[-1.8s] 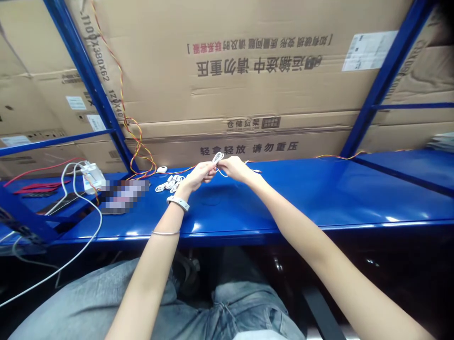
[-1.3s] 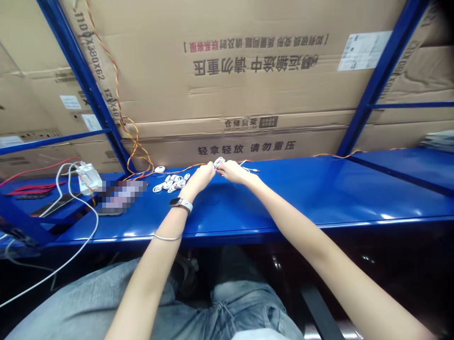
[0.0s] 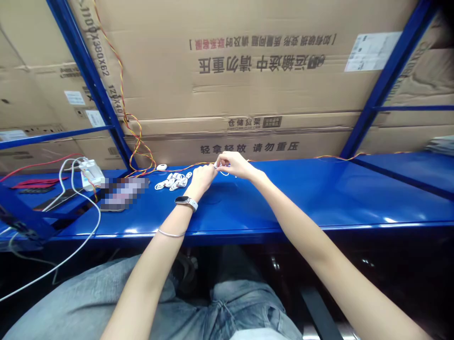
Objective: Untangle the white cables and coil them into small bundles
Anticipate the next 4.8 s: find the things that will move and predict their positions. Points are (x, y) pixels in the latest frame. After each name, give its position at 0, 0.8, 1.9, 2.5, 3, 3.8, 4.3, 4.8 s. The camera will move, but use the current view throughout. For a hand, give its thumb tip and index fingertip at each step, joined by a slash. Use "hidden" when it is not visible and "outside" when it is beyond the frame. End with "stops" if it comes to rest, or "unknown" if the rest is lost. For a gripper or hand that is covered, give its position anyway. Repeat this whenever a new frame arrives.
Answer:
white cable: (217, 163) (220, 168) (215, 156) (217, 155) (223, 158) (224, 165) (203, 167) hidden
left hand: (217, 169)/(211, 172) (221, 174)/(218, 175) (218, 157)/(218, 161) (221, 158)/(221, 162) (226, 163)/(227, 164) (227, 169)/(222, 171) (200, 171)/(202, 171) (193, 177)/(189, 174)
right hand: (218, 169)/(217, 168) (224, 167)/(225, 168) (222, 158)/(221, 162) (223, 159)/(223, 159) (223, 164)/(220, 160) (222, 170)/(220, 169) (231, 167)/(230, 161) (252, 177)/(251, 173)

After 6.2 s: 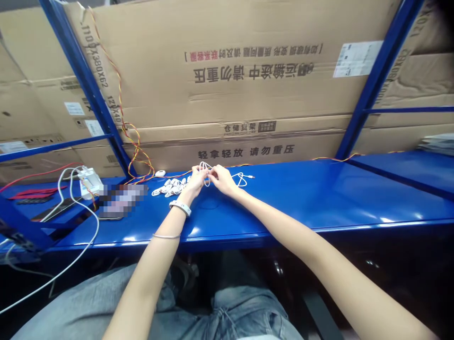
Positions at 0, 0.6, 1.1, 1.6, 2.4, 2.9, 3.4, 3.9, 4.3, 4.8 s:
white cable: (211, 174) (206, 184) (208, 186) (206, 178) (210, 174) (204, 181) (197, 174) (206, 166) (191, 164) (180, 160)
left hand: (209, 169)/(204, 168) (200, 162)/(201, 165) (175, 158)/(177, 163) (183, 154)/(183, 159) (199, 155)/(201, 164) (174, 153)/(178, 165) (170, 152)/(168, 157) (204, 155)/(216, 160) (181, 148)/(191, 161) (186, 148)/(181, 157)
right hand: (210, 175)/(209, 177) (212, 190)/(212, 187) (220, 177)/(219, 180) (218, 179)/(223, 185) (208, 179)/(213, 186) (221, 171)/(213, 178) (226, 173)/(230, 175) (218, 158)/(221, 162) (204, 178)/(208, 180) (204, 185)/(204, 184)

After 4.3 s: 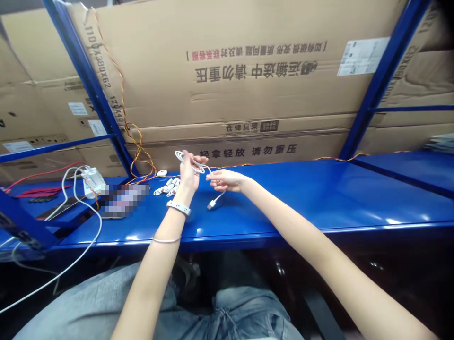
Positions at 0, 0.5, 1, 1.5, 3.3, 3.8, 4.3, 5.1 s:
white cable: (193, 164) (182, 160) (194, 160) (209, 168) (221, 165) (194, 157) (194, 158) (213, 167)
thin black twist tie: hidden hidden hidden hidden hidden (223, 203) (218, 183) hidden
left hand: (183, 148)/(192, 161) (188, 148)/(182, 157) (203, 154)/(201, 163) (221, 172)/(213, 177) (222, 171)/(221, 175) (197, 159)/(199, 164) (197, 163)/(199, 166) (217, 165)/(216, 172)
right hand: (206, 178)/(209, 180) (205, 185)/(206, 184) (217, 191)/(208, 192) (216, 178)/(217, 183) (218, 164)/(219, 162) (224, 206)/(223, 203) (217, 185)/(219, 186) (216, 168)/(216, 171)

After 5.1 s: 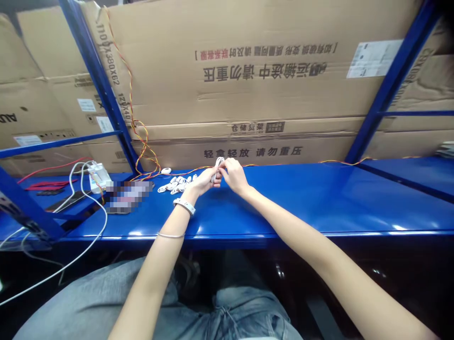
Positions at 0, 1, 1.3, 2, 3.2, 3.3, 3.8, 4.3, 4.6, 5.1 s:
white cable: (218, 166) (219, 166) (221, 164) (222, 161) (224, 167) stops
left hand: (222, 164)/(221, 172) (223, 165)/(220, 172) (222, 164)/(220, 173) (225, 165)/(221, 172) (222, 173)/(220, 170) (220, 173)/(220, 171) (221, 175)/(221, 174) (228, 175)/(222, 177) (228, 175)/(224, 179) (224, 175)/(222, 174)
right hand: (221, 167)/(220, 170) (220, 170)/(220, 171) (230, 156)/(227, 152) (227, 167)/(223, 171) (224, 174)/(223, 181) (224, 175)/(222, 180) (224, 173)/(223, 175) (222, 171)/(224, 172) stops

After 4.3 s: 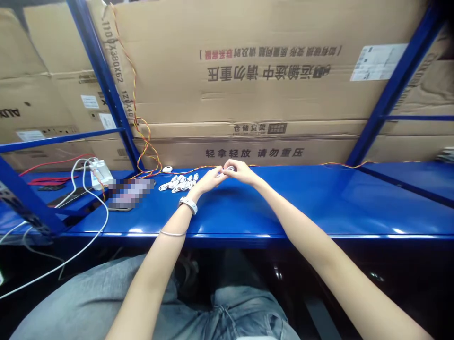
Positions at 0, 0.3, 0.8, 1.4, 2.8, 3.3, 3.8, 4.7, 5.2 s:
white cable: (228, 169) (229, 169) (227, 169) (229, 167) hidden hidden (237, 182) (212, 184) (211, 185)
left hand: (230, 174)/(224, 177) (230, 175)/(226, 178) (225, 175)/(223, 174) (225, 173)/(223, 176) (232, 172)/(227, 172) (232, 174)/(227, 174) (232, 183)/(230, 184) (215, 191)/(214, 187) (213, 194)/(212, 191)
right hand: (224, 171)/(225, 171) (223, 170)/(226, 172) (225, 169)/(225, 173) (226, 169)/(227, 170) (232, 165)/(235, 169) (232, 168)/(233, 169) unknown

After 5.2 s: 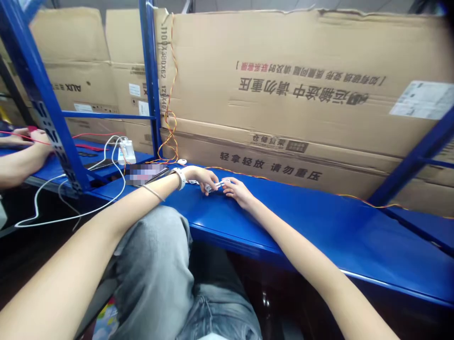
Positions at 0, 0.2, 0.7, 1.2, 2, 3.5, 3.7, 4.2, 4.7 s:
white cable: (217, 185) (217, 186) (223, 184) (229, 174) (225, 164) (224, 181) (221, 186) (216, 174) (222, 171)
left hand: (217, 193)/(217, 191) (219, 195)/(218, 191) (223, 191)/(224, 190) (231, 186)/(230, 185) (232, 174)/(230, 178) (220, 188)/(219, 189) (218, 197)/(214, 195) (218, 184)/(216, 180) (232, 169)/(226, 173)
right hand: (222, 182)/(222, 181) (223, 182)/(224, 183) (225, 187)/(225, 182) (228, 182)/(228, 183) (236, 175)/(235, 178) (226, 190)/(228, 192) (224, 198)/(224, 200) (219, 204)/(218, 203) (223, 175)/(228, 183)

